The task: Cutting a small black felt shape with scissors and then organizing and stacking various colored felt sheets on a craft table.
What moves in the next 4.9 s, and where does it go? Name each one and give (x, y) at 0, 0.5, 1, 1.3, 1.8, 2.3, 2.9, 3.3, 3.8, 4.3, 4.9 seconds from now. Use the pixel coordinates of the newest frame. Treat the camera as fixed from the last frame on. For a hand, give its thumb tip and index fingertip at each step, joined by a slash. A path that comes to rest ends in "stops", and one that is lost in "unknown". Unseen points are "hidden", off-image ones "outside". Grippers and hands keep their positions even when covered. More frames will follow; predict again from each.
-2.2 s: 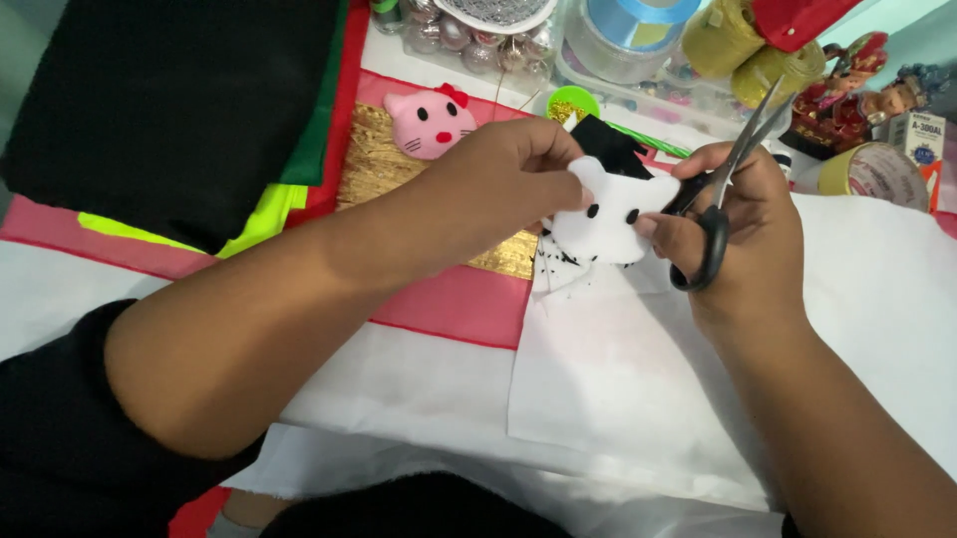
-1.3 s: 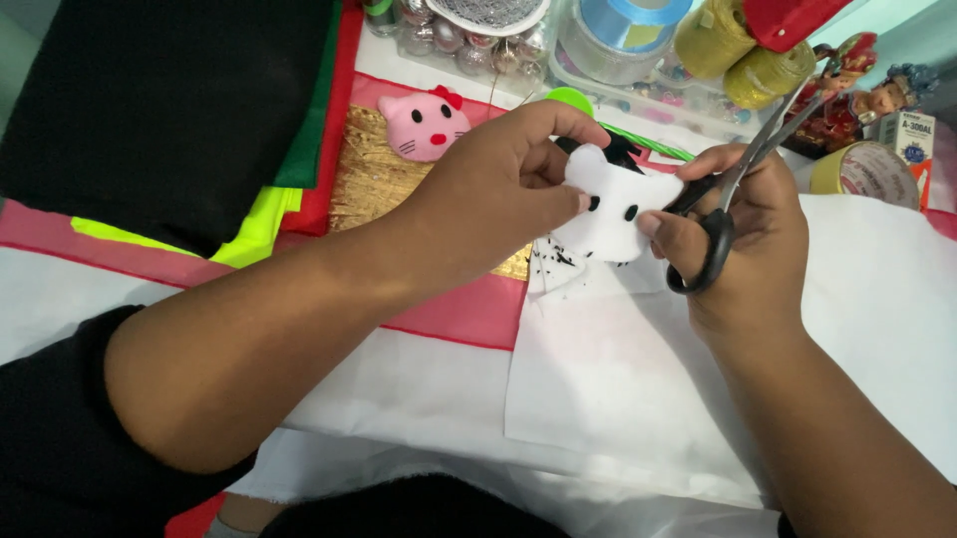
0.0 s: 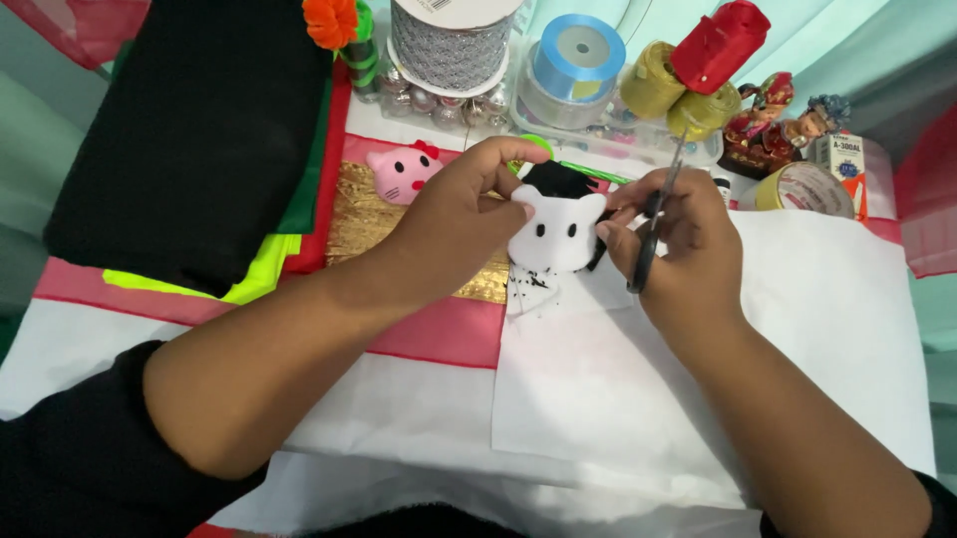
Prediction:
black-handled scissors: (655, 221) (616, 252) (645, 223) (651, 245) (660, 260) (593, 273) stops
white felt cat face: (555, 230) (544, 251) (527, 235) (504, 232) stops
small black felt oval: (571, 230) (575, 240) (579, 251) (581, 258) (579, 253) (571, 231) stops
small black felt oval: (540, 230) (547, 252) hidden hidden hidden hidden hidden hidden hidden hidden hidden
left hand: (528, 206)/(546, 164) (530, 228)/(565, 186) (511, 217)/(529, 184) (573, 261)/(581, 257) (566, 248)/(573, 259) (552, 227)/(556, 249) (560, 237)/(553, 264) (556, 241)/(552, 269) (554, 238)/(548, 275) (558, 239)/(556, 266) (553, 238)/(547, 275)
right hand: (602, 227)/(643, 192) (586, 253)/(597, 229) (604, 245)/(630, 224) (590, 263)/(625, 240) (581, 286)/(625, 234) (561, 329)/(568, 289) stops

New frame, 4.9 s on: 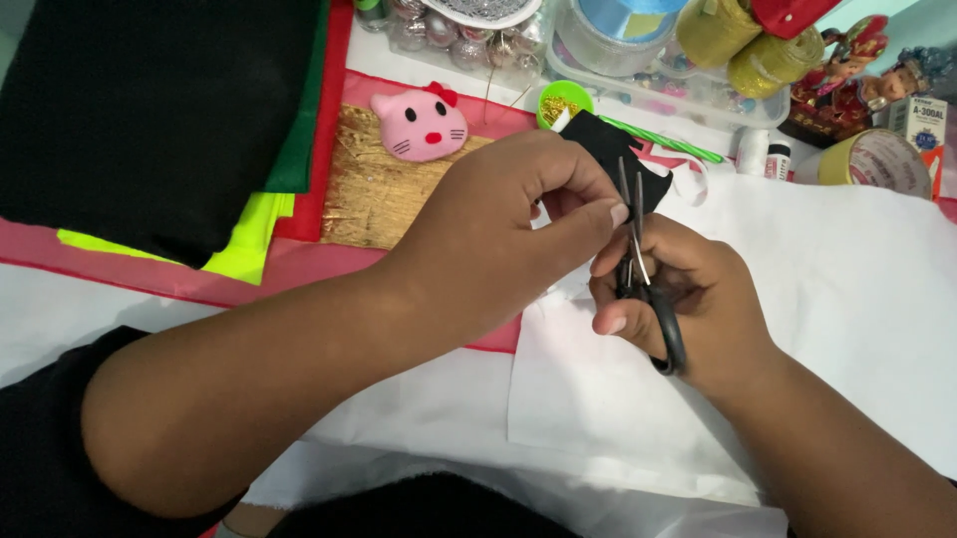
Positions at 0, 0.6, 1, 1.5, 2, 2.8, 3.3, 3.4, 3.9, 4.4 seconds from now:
black-handled scissors: (637, 257) (633, 253) (642, 248) (639, 249) (636, 250) (629, 255) (644, 254) (681, 251) (736, 236) (744, 226)
small black felt oval: (628, 212) (622, 210) (630, 204) (626, 200) (624, 198) (615, 196) (623, 221) (624, 225) (631, 246) (614, 246)
left hand: (607, 214)/(598, 260) (595, 210)/(592, 239) (617, 215)/(611, 254) (603, 212)/(604, 247) (596, 200)/(598, 217) (586, 199)/(592, 216) (589, 188)/(591, 209) (599, 187)/(601, 205) (612, 247)/(612, 262) (592, 239)/(597, 259)
right hand: (601, 320)/(606, 275) (588, 314)/(605, 278) (592, 307)/(608, 269) (590, 307)/(607, 269) (588, 312)/(607, 271) (580, 313)/(600, 277) (591, 314)/(611, 275) (622, 319)/(635, 273) (638, 261)/(687, 231) (642, 255)/(693, 230)

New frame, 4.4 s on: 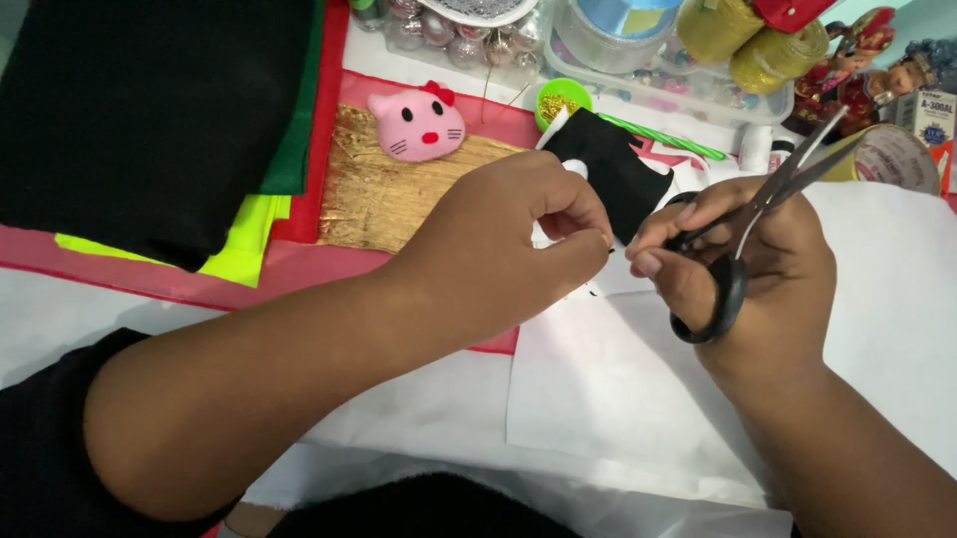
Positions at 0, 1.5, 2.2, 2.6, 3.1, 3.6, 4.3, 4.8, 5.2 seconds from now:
black-handled scissors: (745, 227) (739, 193) (746, 194) (721, 191) (719, 185) (706, 195) (711, 217) (695, 225) (722, 222)
small black felt oval: (612, 248) hidden (561, 200) (561, 200) (561, 200) hidden hidden hidden hidden
left hand: (589, 241)/(595, 261) (574, 191)/(560, 220) (534, 173)/(494, 192) (521, 191)/(562, 193) (542, 190)/(558, 180) (571, 192)/(585, 198) (613, 242)/(609, 254) (610, 262)/(602, 272) (618, 262)/(612, 269)
right hand: (641, 257)/(693, 231) (646, 206)/(699, 189) (654, 207)/(707, 189) (641, 213)/(682, 188) (636, 212)/(677, 190) (631, 222)/(665, 195) (634, 245)/(664, 222) (626, 258)/(655, 231) (640, 245)/(680, 222)

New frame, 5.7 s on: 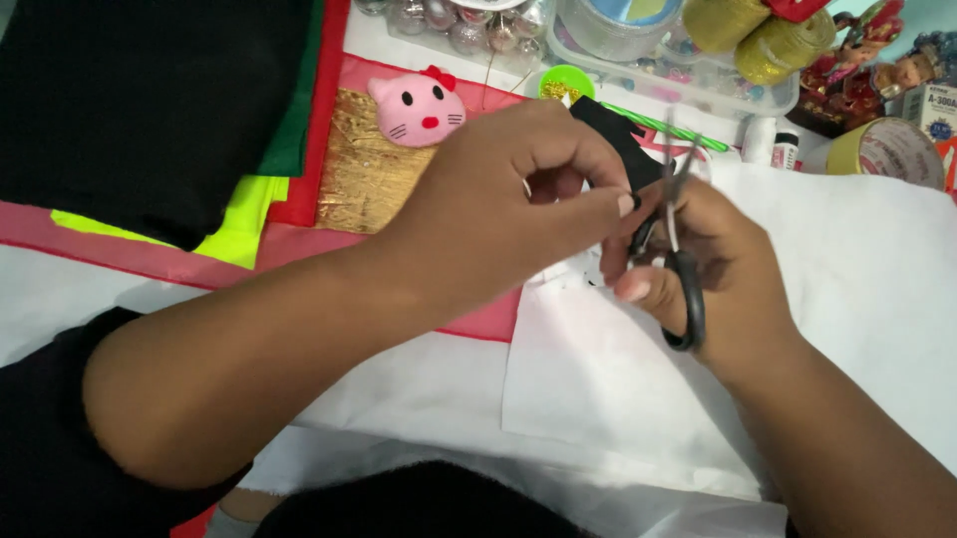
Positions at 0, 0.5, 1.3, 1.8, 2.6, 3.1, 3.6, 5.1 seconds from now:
black-handled scissors: (671, 232) (652, 254) (656, 256) (659, 251) (654, 247) (652, 256) (651, 257) (638, 244)
left hand: (604, 203)/(613, 222) (619, 200)/(613, 211) (613, 201)/(613, 216) (634, 200)/(615, 215) (625, 196)/(613, 206) (615, 208)/(607, 220) (610, 208)/(599, 222) (614, 189)/(606, 213)
right hand: (616, 281)/(628, 230) (613, 323)/(614, 276) (616, 324)/(615, 278) (616, 316)/(618, 274) (599, 317)/(619, 273) (619, 330)/(621, 284) (612, 335)/(621, 288) (608, 301)/(596, 255)

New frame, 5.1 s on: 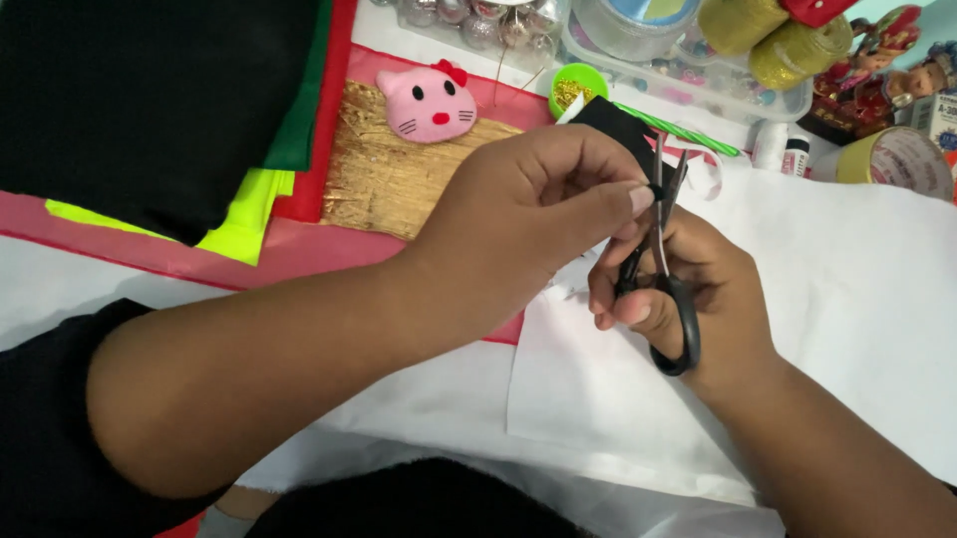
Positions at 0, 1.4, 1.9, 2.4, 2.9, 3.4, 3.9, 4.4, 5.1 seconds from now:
small black felt oval: (656, 191) (644, 197) (644, 196) (641, 193) stops
left hand: (642, 197)/(633, 220) (623, 201)/(613, 223) (622, 200)/(611, 221) (614, 197)/(604, 218) (617, 196)/(607, 218) (612, 198)/(606, 216) (611, 201)/(602, 221) (612, 198)/(602, 220) (606, 194)/(596, 215)
right hand: (630, 310)/(613, 260) (595, 303)/(608, 270) (584, 296)/(611, 272) (595, 300)/(605, 269) (590, 301)/(605, 270) (585, 302)/(606, 272) (593, 302)/(604, 270) (595, 307)/(604, 268) (594, 287)/(612, 263)

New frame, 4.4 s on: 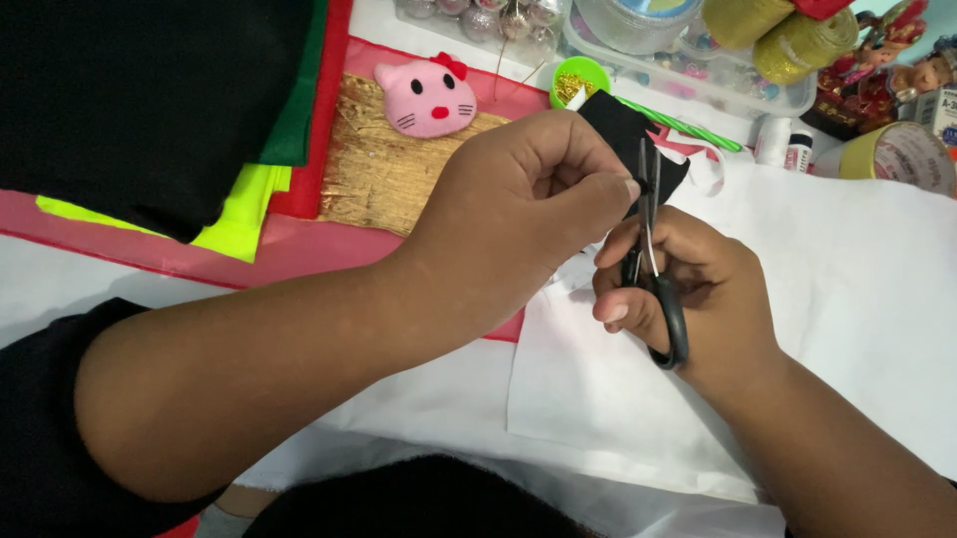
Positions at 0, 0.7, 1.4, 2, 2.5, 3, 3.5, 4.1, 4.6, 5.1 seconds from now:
black-handled scissors: (650, 251) (657, 241) (730, 193) (726, 196) (697, 189) (720, 175) (718, 192) (694, 207) (697, 212) (713, 199)
white felt cat face: hidden hidden (577, 192) (577, 192) (577, 192) (566, 188) (623, 301) (629, 225) (601, 190) (604, 234)
small black felt oval: hidden hidden hidden (578, 189) (578, 189) (579, 190) (641, 303) (648, 221) (618, 192) (621, 238)
small black felt oval: (643, 187) (641, 187) hidden hidden (548, 186) (547, 187) (603, 300) (612, 230) (582, 197) (586, 233)
left hand: (617, 194)/(606, 217) (610, 190)/(600, 211) (559, 190)/(557, 207) (557, 176)/(550, 197) (530, 180)/(521, 176) (522, 178)/(512, 188) (590, 284)/(587, 287) (600, 212)/(581, 221) (575, 169)/(550, 177) (584, 215)/(563, 215)
right hand: (598, 304)/(606, 265) (597, 284)/(615, 259) (653, 204)/(683, 199) (650, 209)/(683, 200) (650, 221)/(685, 165) (665, 200)/(692, 161) (655, 206)/(685, 180) (625, 246)/(668, 159) (668, 228)/(678, 130) (642, 231)/(675, 164)

